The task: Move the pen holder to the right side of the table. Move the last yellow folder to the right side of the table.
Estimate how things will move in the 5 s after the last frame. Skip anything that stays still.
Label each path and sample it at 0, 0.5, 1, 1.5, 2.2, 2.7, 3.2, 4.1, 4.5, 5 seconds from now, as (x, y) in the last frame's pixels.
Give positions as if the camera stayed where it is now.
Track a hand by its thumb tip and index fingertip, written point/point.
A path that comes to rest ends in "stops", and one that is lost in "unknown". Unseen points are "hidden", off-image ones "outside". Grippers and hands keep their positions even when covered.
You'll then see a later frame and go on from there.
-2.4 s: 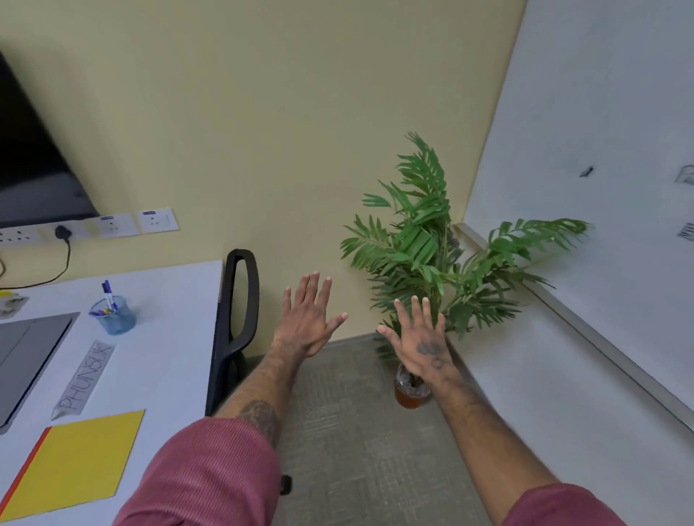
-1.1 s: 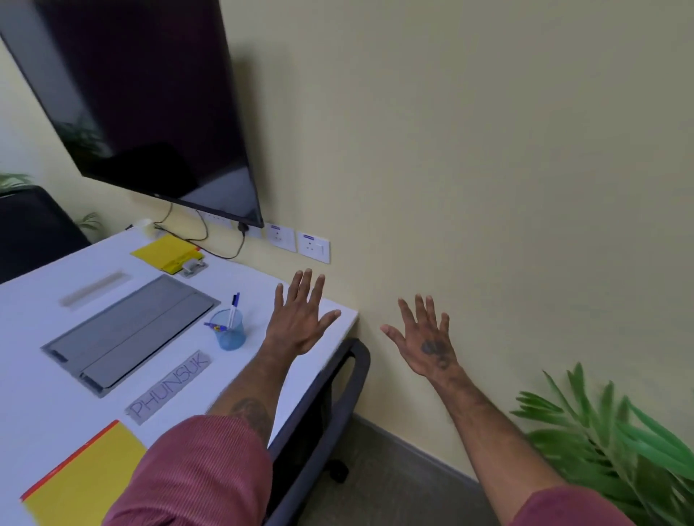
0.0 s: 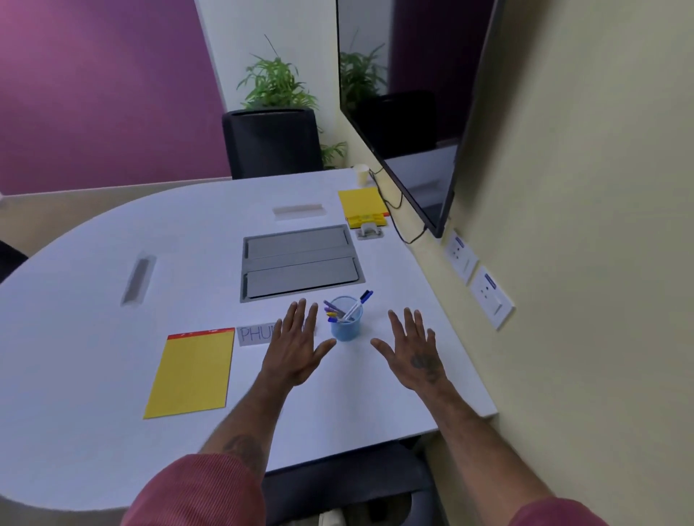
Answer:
blue mesh pen holder: (345, 319) (345, 319) (346, 315) (380, 275) (382, 241) stops
left hand: (331, 336)/(311, 301) (341, 332)/(316, 308) (350, 324)/(340, 309) (356, 299)/(341, 286) (363, 313)/(348, 296) (363, 313)/(348, 297) (356, 310)/(339, 291) (186, 357)/(161, 339) (186, 373)/(156, 368) (169, 368)/(159, 380)
right hand: (376, 338)/(394, 311) (355, 341)/(374, 311) (339, 336)/(351, 311) (365, 288)/(384, 272) (370, 249)/(390, 234) (375, 257)/(400, 243) (369, 273)/(384, 260) (211, 364)/(222, 335) (200, 364)/(223, 349) (215, 361)/(234, 358)

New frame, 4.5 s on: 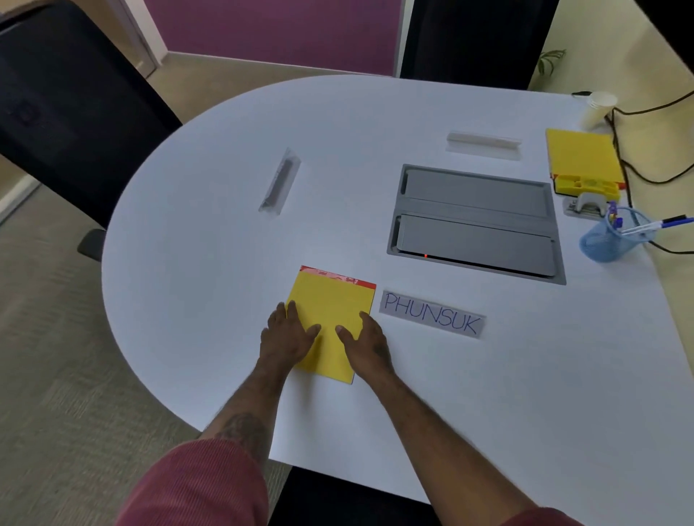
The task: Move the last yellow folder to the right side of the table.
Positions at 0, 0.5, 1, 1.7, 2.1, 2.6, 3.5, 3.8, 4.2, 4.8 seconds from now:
yellow folder with red strip: (329, 323) (321, 334) (334, 313) (557, 316) (617, 346) (622, 344) (634, 341) (637, 341) stops
left hand: (319, 325)/(288, 303) (304, 311)/(288, 316) (303, 297)/(290, 289) (534, 295)/(522, 286) (555, 344)/(543, 319) (558, 348)/(541, 316) (556, 349)/(542, 317) (554, 349)/(541, 316) (567, 339)/(554, 302) (506, 323)/(486, 258)
right hand: (340, 325)/(364, 310) (355, 325)/(371, 323) (376, 308)/(372, 301) (606, 374)/(606, 364) (666, 389)/(680, 389) (680, 383)/(679, 400) (582, 333)/(597, 312) (581, 331)/(601, 312) (599, 337)/(624, 315) (559, 337)/(587, 294)

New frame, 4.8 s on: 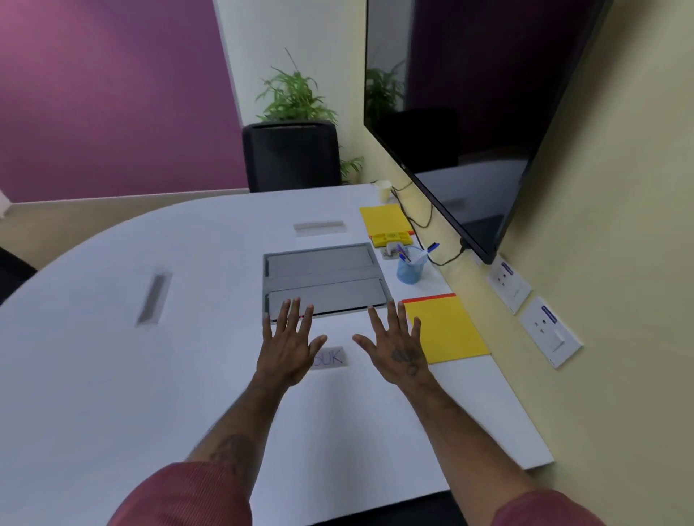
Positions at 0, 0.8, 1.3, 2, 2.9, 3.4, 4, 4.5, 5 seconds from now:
left hand: (321, 337)/(307, 303) (131, 410)/(80, 367) outside unknown
right hand: (359, 336)/(375, 306) (197, 391)/(212, 328) outside outside outside outside outside outside outside

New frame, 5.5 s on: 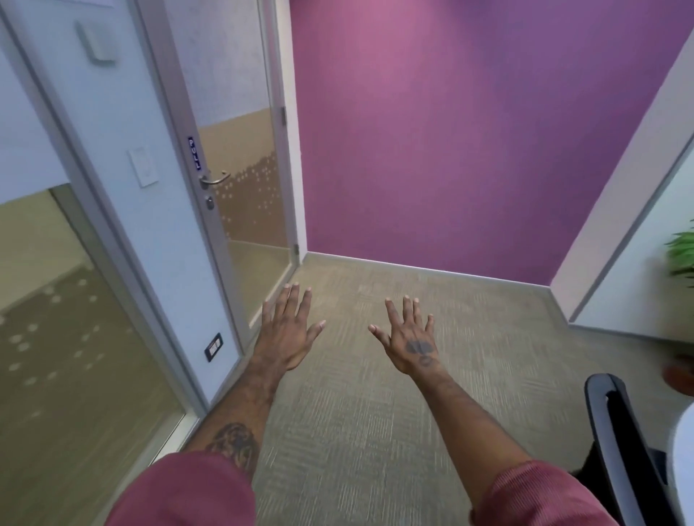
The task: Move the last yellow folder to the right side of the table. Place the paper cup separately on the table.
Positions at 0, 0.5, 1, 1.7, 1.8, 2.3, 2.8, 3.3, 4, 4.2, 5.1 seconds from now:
left hand: (322, 319)/(305, 287) (374, 253)/(360, 232) (436, 224)/(429, 204) (500, 202)/(502, 187) (510, 204)/(512, 189) (581, 202)/(583, 187) (652, 205)/(658, 192) outside outside outside outside
right hand: (374, 326)/(391, 299) (411, 265)/(426, 250) (468, 231)/(483, 223) (528, 212)/(550, 213) (537, 212)/(560, 214) (610, 216)/(635, 215) (684, 219)/outside outside outside outside outside

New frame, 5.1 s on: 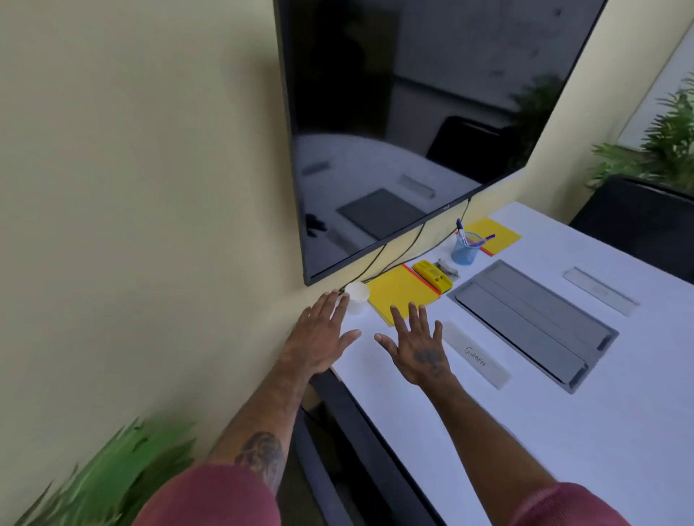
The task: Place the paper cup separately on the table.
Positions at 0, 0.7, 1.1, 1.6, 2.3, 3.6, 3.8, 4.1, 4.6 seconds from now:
white paper cup: (356, 297) (357, 298) (360, 300) (396, 297) (492, 331) (477, 364) (472, 367) (472, 369) (494, 374)
white paper cup: hidden hidden hidden hidden (508, 323) (553, 383) (542, 392) (539, 398) (540, 401)
left hand: (356, 328)/(343, 292) (359, 313)/(346, 280) (366, 309)/(351, 282) (408, 310)/(391, 280) (534, 349)/(501, 312) (513, 385)/(482, 344) (506, 387)/(478, 347) (506, 388)/(479, 349) (530, 397)/(505, 355)
right hand: (380, 333)/(394, 304) (369, 306)/(372, 290) (367, 308)/(367, 300) (405, 298)/(406, 302) (523, 336)/(521, 336) (546, 397)/(565, 375) (539, 406)/(555, 384) (538, 415)/(553, 391) (571, 401)/(598, 376)

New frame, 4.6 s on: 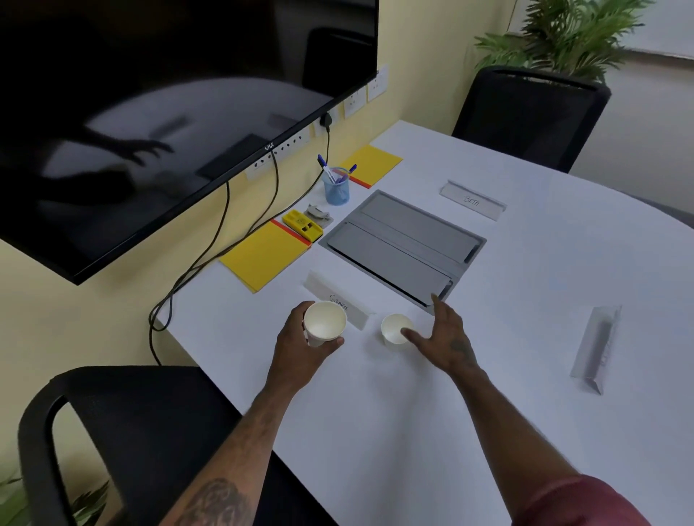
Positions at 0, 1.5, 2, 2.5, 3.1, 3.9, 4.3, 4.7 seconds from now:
white paper cup: (323, 324) outside hidden hidden hidden hidden hidden outside
left hand: (342, 342)/(316, 305) outside unknown

